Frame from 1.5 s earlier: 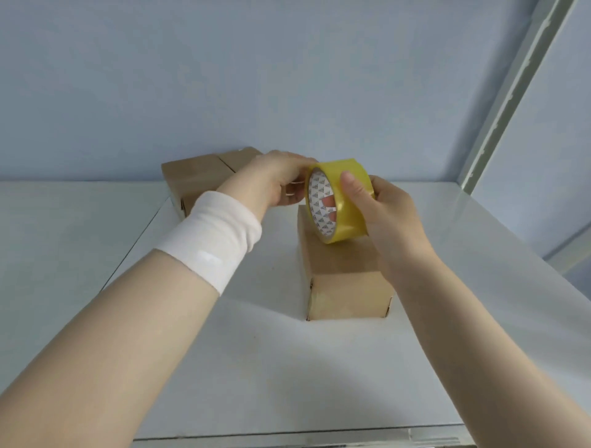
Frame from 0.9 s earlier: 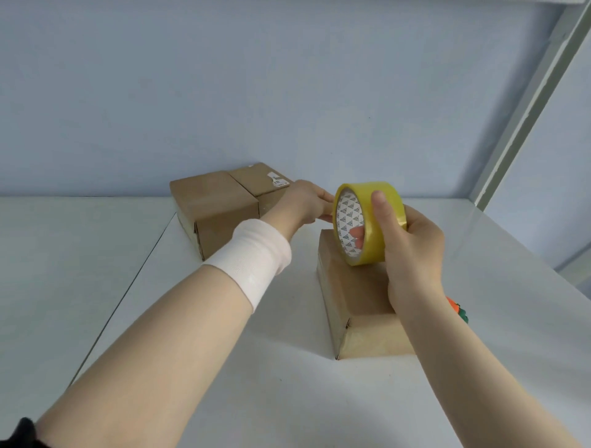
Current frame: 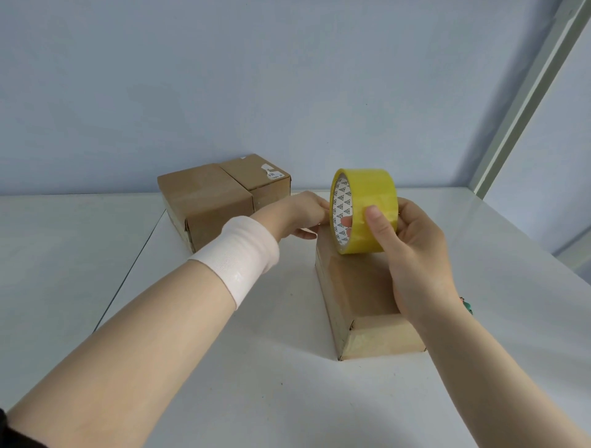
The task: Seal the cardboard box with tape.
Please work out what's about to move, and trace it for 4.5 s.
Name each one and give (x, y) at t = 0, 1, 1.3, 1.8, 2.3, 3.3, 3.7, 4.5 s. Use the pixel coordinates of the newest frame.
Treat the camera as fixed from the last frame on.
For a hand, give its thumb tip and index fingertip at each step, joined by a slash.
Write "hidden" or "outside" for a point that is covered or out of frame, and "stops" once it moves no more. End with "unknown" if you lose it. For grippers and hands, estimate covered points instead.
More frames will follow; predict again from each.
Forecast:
yellow tape roll: (364, 211) (365, 214) (400, 254) (421, 404) (410, 382) (389, 310) (386, 325) (391, 329)
cardboard box with black scribble: (368, 297) (368, 297) (368, 297) (377, 280) (376, 273) (371, 244) (371, 245) (381, 243)
left hand: (331, 218)/(342, 222) (333, 229)/(340, 231) (340, 224)/(344, 228) (361, 218)/(352, 229) (392, 224)/(371, 191) (412, 246)/(397, 203) (416, 240)/(397, 198) (373, 246)/(358, 273)
right hand: (366, 205)/(361, 204) (344, 224)/(335, 236) (405, 215)/(388, 245) (423, 395)/(394, 381) (394, 344)/(389, 366) (385, 276)/(375, 291) (383, 280)/(374, 306) (382, 275)/(370, 304)

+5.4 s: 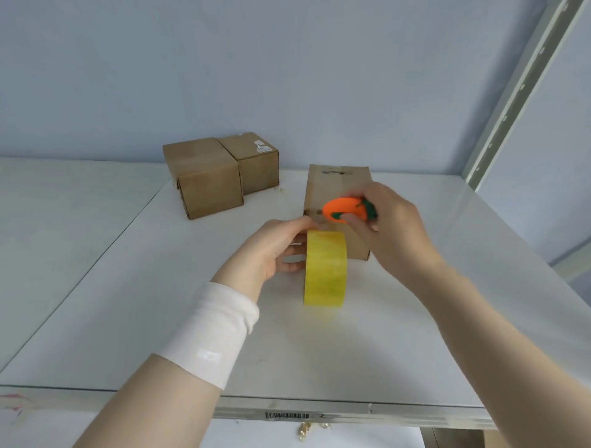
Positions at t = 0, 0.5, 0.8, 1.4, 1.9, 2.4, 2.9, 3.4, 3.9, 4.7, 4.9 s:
yellow tape roll: (325, 268) (328, 267) (327, 270) (267, 264) (218, 269) (225, 267) (228, 260) (232, 227) stops
cardboard box with black scribble: (338, 203) (338, 203) (338, 203) (338, 203) (338, 203) (338, 203) (338, 203) (337, 225) (341, 239) (351, 241) (349, 248)
orange carrot-shaped cutter: (347, 210) (336, 214) (364, 189) (286, 197) (237, 207) (243, 207) (259, 220) stops
left hand: (321, 227)/(321, 231) (318, 226)/(318, 231) (321, 226)/(325, 228) (258, 216)/(264, 219) (212, 214)/(219, 224) (226, 239)/(214, 221) (225, 218)/(220, 220) (332, 198)/(327, 186) (340, 194)/(334, 174) (341, 199)/(323, 174) (351, 211)/(335, 188)
right hand: (345, 215)/(342, 200) (336, 222)/(331, 212) (357, 193)/(363, 181) (270, 194)/(267, 183) (209, 214)/(208, 195) (206, 211)/(206, 190) (281, 153)/(278, 145) (367, 202)/(373, 202) (344, 205)/(341, 179) (359, 192)/(351, 172) (351, 201)/(336, 182)

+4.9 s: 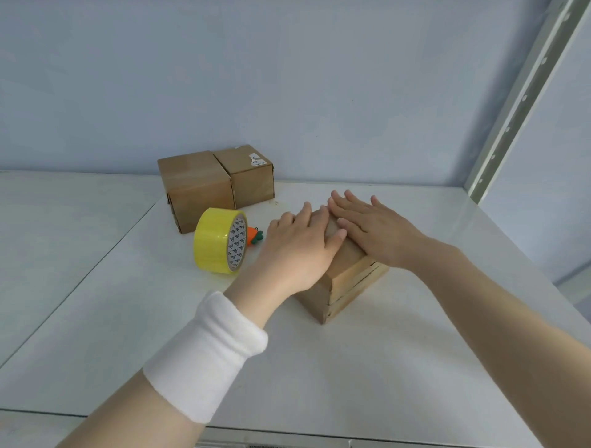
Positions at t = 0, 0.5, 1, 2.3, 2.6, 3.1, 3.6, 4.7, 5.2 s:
yellow tape roll: (221, 240) (221, 240) (221, 240) (339, 220) (358, 213) (350, 202) (346, 192) (349, 195) (341, 194)
orange carrot-shaped cutter: (253, 236) (253, 236) (253, 236) (396, 159) (422, 292) (403, 295) stops
left hand: (340, 228)/(325, 203) (326, 228)/(305, 203) (205, 216)/(199, 211) (353, 151)/(326, 167) (367, 140)/(350, 149) (339, 157)/(333, 152) (322, 200)/(323, 196) (321, 207)/(318, 212) (320, 208)/(318, 211)
right hand: (341, 217)/(327, 197) (347, 229)/(362, 201) (243, 195)/(248, 177) (401, 147)/(405, 145) (421, 284)/(421, 277) (345, 189)/(341, 209) (335, 173)/(333, 188) (340, 187)/(332, 195) (330, 194)/(319, 214)

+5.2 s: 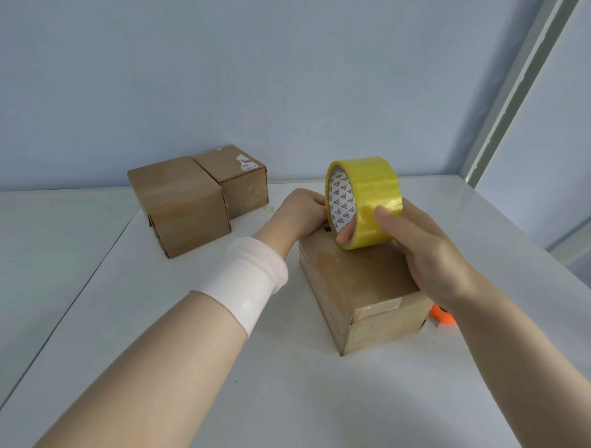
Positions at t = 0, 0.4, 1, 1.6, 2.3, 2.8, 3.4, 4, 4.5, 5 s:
yellow tape roll: (363, 202) (418, 236) (440, 383) (455, 321) (350, 125) (385, 172) (392, 205) (338, 172) (386, 233) (396, 318)
cardboard box with black scribble: (365, 285) (365, 285) (365, 285) (352, 267) (344, 223) (335, 226) (357, 244) (345, 249) (337, 248) (346, 235)
left hand: (329, 215)/(331, 220) (341, 208)/(337, 221) (349, 199)/(346, 207) (377, 286)/(389, 228) (348, 196)/(307, 146) (343, 203)/(309, 147) (338, 155)/(334, 168) (298, 185)/(309, 192) (296, 188)/(314, 191) (296, 182)/(304, 186)
right hand: (365, 210)/(344, 229) (430, 194)/(411, 238) (442, 367)/(410, 355) (484, 263)/(429, 307) (347, 116)/(338, 136) (388, 117)/(374, 166) (397, 145)/(365, 179) (335, 172)/(333, 179) (393, 193)/(381, 221) (390, 292)/(393, 309)

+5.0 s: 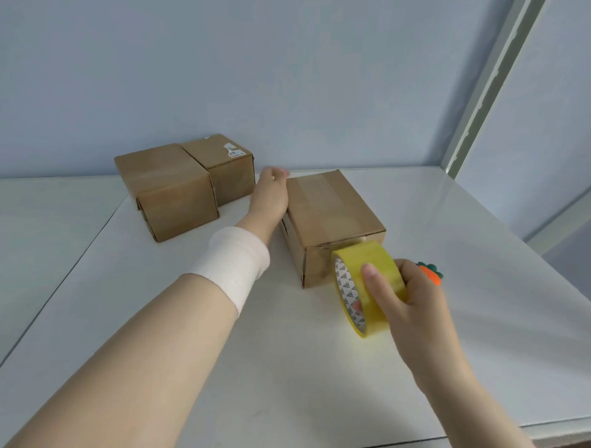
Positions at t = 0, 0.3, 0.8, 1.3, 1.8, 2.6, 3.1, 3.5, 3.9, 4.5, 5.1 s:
yellow tape roll: (369, 288) (368, 286) (346, 131) (341, 129) (379, 203) (335, 144) (317, 155) (335, 169) (366, 223) (363, 280) (377, 124)
cardboard box with black scribble: (331, 222) (331, 220) (333, 230) (326, 228) (318, 232) (325, 218) (323, 236) (324, 233) (318, 225) (324, 214) (347, 224)
left hand: (281, 169)/(289, 173) (325, 273)/(328, 214) (314, 170)/(306, 140) (322, 196)/(304, 157) (323, 200)/(310, 159) (294, 141)/(294, 155) (296, 172)/(299, 182) (294, 172)/(294, 181) (293, 174)/(295, 181) (323, 241)/(329, 194) (330, 164)/(331, 154)
right hand: (364, 264)/(367, 281) (367, 255)/(362, 269) (338, 88)/(321, 111) (319, 114)/(330, 126) (372, 166)/(373, 194) (335, 120)/(322, 151) (308, 146)/(314, 159) (328, 173)/(321, 189) (358, 179)/(369, 222) (360, 250)/(361, 280) (372, 72)/(357, 101)

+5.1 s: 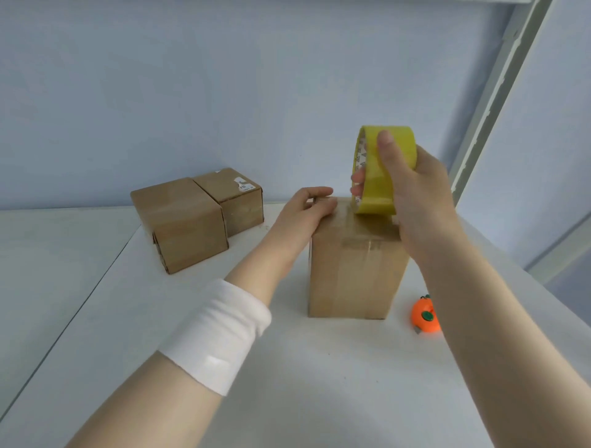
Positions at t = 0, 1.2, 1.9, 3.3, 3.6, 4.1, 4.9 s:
yellow tape roll: (384, 170) (394, 262) (372, 290) (352, 282) (355, 282) (361, 280) (349, 281)
cardboard box with black scribble: (356, 259) (350, 236) (355, 236) (354, 212) stops
orange carrot-shaped cutter: (426, 315) (426, 315) (426, 315) (446, 250) (395, 220) (378, 217) (386, 183)
left hand: (338, 201)/(339, 191) (332, 165)/(326, 150) (383, 188)/(370, 179) (358, 220)/(367, 230) (359, 222)/(364, 230) (360, 218)/(366, 227) (354, 223)/(359, 230)
right hand: (378, 126)/(366, 150) (393, 229)/(379, 248) (373, 251)/(359, 273) (423, 249)/(432, 231) (374, 221)/(381, 208) (364, 216)/(365, 206) (366, 185)/(370, 170)

